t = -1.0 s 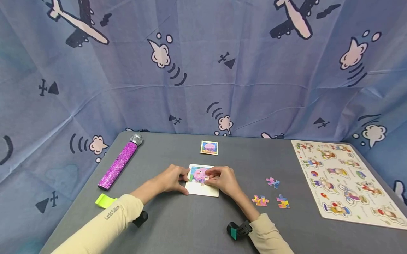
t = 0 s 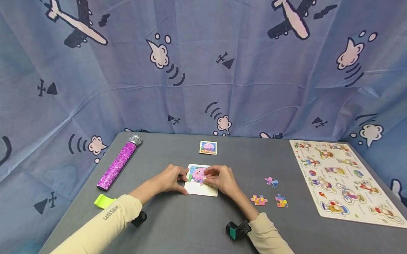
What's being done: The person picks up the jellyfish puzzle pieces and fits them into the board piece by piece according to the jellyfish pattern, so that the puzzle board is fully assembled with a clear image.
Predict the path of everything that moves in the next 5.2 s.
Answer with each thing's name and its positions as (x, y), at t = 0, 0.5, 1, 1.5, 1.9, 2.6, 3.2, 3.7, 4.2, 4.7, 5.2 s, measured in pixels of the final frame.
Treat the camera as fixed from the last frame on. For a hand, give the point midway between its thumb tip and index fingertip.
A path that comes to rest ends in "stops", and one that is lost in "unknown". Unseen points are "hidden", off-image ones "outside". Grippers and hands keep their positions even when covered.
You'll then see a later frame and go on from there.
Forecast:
pink and blue jigsaw piece: (271, 181) (271, 181) (271, 181) (271, 181) (271, 181) (271, 181) (272, 182) (272, 181) (261, 180) (250, 178) (234, 178)
right hand: (211, 177) (209, 176) (214, 173) (230, 172) (249, 171) (276, 178) (281, 182) (282, 179) (273, 179) (261, 177) (246, 177)

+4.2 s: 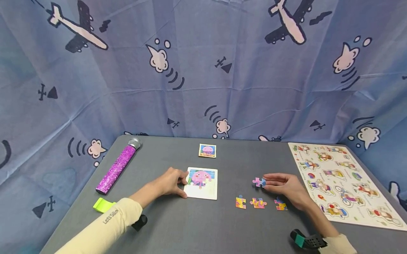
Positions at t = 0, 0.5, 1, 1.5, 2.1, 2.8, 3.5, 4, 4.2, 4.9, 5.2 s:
pink and blue jigsaw piece: (259, 182) (249, 181) (233, 180) (222, 180) (211, 181) (209, 182) stops
right hand: (272, 181) (260, 180) (245, 179) (233, 179) (222, 180) (219, 180) (219, 179) (223, 176) (235, 176) (251, 195) (250, 201)

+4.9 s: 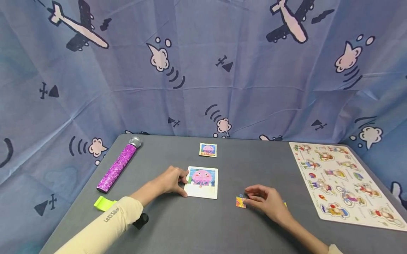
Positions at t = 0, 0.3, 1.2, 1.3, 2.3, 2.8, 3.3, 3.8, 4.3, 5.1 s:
yellow and orange corner jigsaw piece: (241, 202) (241, 201) (235, 199) (234, 200) (228, 195) (213, 189) (199, 187) (193, 187) stops
right hand: (251, 195) (250, 201) (245, 197) (244, 198) (238, 194) (224, 188) (209, 185) (202, 186) stops

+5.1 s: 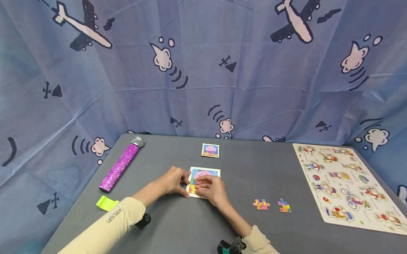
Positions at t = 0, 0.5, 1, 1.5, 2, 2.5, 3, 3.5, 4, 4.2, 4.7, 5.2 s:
orange and pink edge jigsaw piece: (261, 205) (261, 205) (261, 205) (261, 205) (261, 205) (259, 199) (252, 198) (236, 192) (225, 188) (218, 187) (206, 189) (202, 189)
right hand: (203, 186) (222, 185) (250, 193) (269, 203) (269, 203) (270, 197) (263, 197) (248, 193) (235, 188) (229, 187) (216, 187) (212, 188)

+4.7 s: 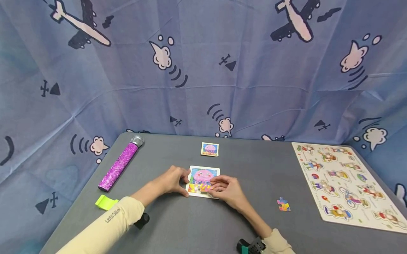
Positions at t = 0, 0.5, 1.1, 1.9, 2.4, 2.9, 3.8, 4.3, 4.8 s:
blue, yellow and pink corner jigsaw piece: (284, 205) (284, 205) (284, 205) (284, 205) (284, 205) (284, 205) (284, 205) (283, 205) (275, 197)
right hand: (216, 186) (212, 187) (212, 188) (210, 186) (219, 182) (245, 183) (291, 196) (294, 204) (285, 196)

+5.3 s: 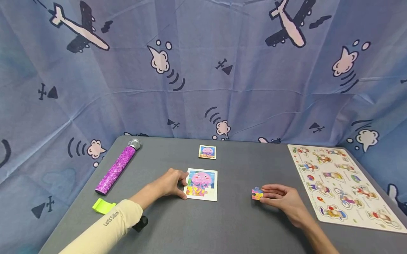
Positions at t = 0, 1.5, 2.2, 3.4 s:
blue, yellow and pink corner jigsaw piece: (258, 193) (213, 191) (209, 192) (209, 192)
left hand: (193, 193) (193, 192) (193, 192) (196, 184)
right hand: (268, 194) (223, 189) (219, 191) (222, 185)

